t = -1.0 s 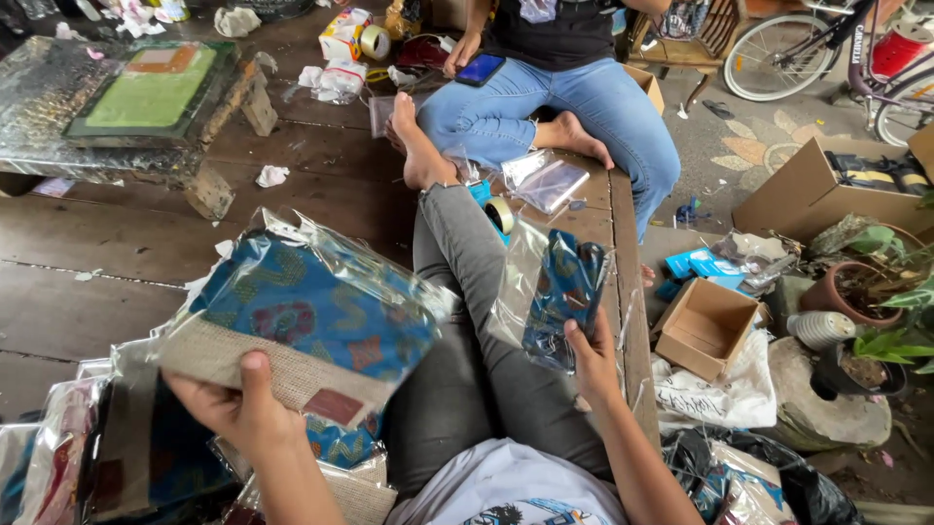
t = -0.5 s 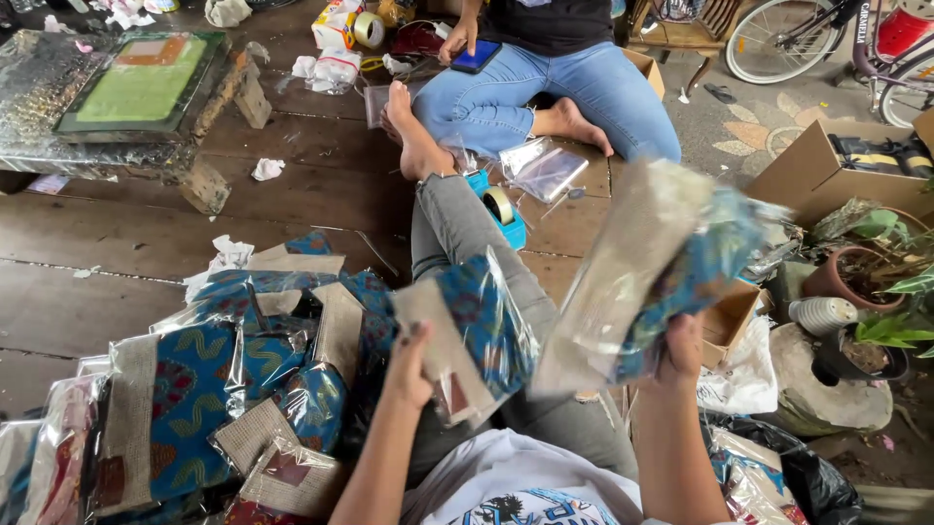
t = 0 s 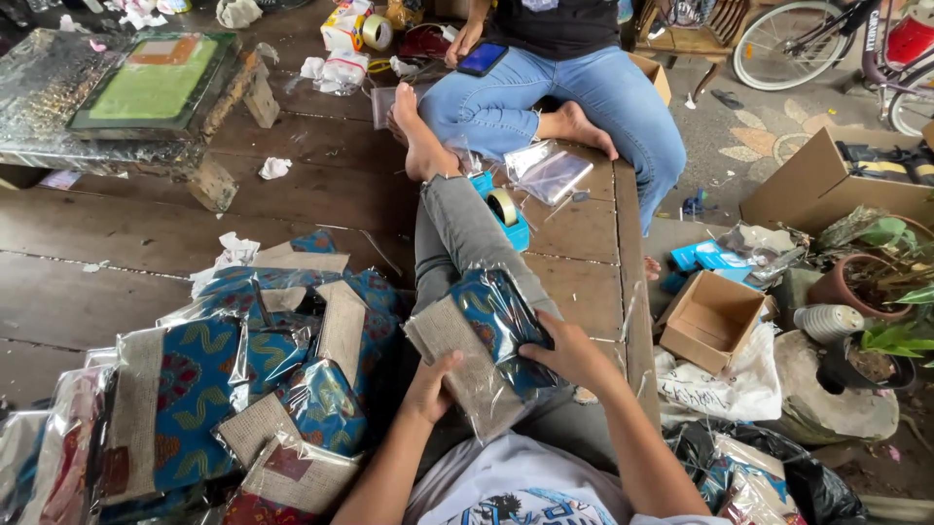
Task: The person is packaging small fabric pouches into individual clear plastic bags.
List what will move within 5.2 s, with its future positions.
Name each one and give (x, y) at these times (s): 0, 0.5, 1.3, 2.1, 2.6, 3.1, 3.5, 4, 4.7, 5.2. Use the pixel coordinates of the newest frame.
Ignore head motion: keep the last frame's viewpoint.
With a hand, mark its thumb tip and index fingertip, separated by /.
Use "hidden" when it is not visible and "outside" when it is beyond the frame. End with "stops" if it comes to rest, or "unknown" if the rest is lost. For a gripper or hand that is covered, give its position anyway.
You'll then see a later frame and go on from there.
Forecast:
stack of bagged blue and burlap pouches: (504, 332) (490, 349) (546, 311) (541, 325) (567, 349) (493, 360) (534, 301) (534, 313) (494, 366) (492, 367)
small bagged blue and burlap pouch: (292, 417) (292, 417) (320, 416) (324, 412) (379, 355) hidden hidden hidden hidden hidden
bagged blue pouch with wavy pattern: (175, 408) (175, 408) (175, 408) (175, 408) (175, 408) (175, 408) (175, 408) (157, 378) hidden hidden
left hand: (468, 349)/(455, 331) (425, 351)/(404, 321) (306, 443)/(271, 375) (317, 472)/(265, 384) (361, 379)/(348, 345) (405, 362)/(416, 338) (275, 400)/(182, 376) (213, 387)/(191, 363) (418, 352)/(451, 352) (444, 383)/(433, 322)
right hand: (521, 349)/(533, 315) (527, 353)/(521, 322) (569, 337)/(548, 325) (566, 344)/(542, 334) (579, 360)/(553, 347) (530, 367)/(513, 340) (559, 326)/(544, 320) (557, 344)/(544, 328) (537, 374)/(526, 340) (525, 365)/(531, 320)

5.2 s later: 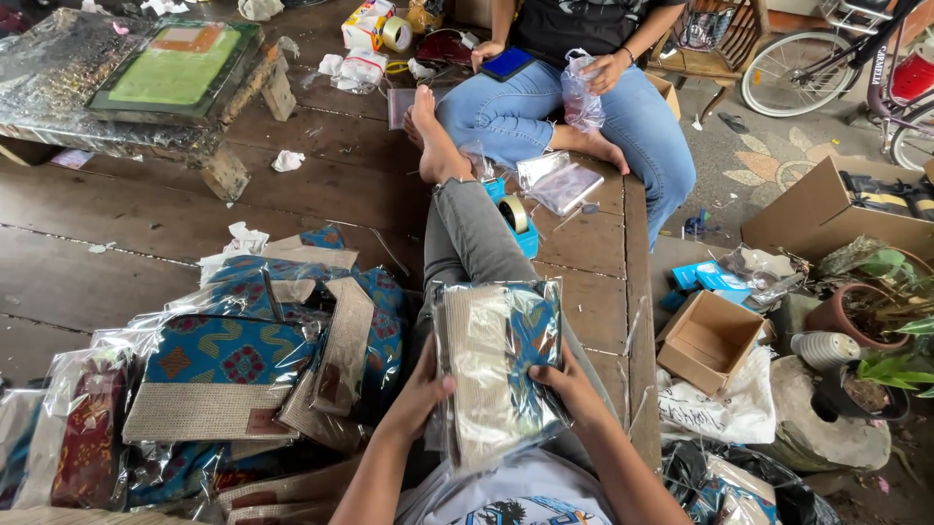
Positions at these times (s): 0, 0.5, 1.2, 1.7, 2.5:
stack of bagged blue and burlap pouches: (499, 372) (493, 376) (540, 320) (543, 319) (515, 351)
bagged blue pouch with floral pattern: (219, 379) (219, 379) (210, 373) (200, 331) hidden
left hand: (453, 384)/(441, 323) (468, 379)/(452, 337) (278, 369)/(219, 345) (210, 353)/(188, 350) (542, 399)/(548, 351)
right hand: (532, 372)/(538, 327) (534, 385)/(519, 352) (603, 414)/(586, 339) (580, 339)/(563, 337) (549, 352)/(539, 330)

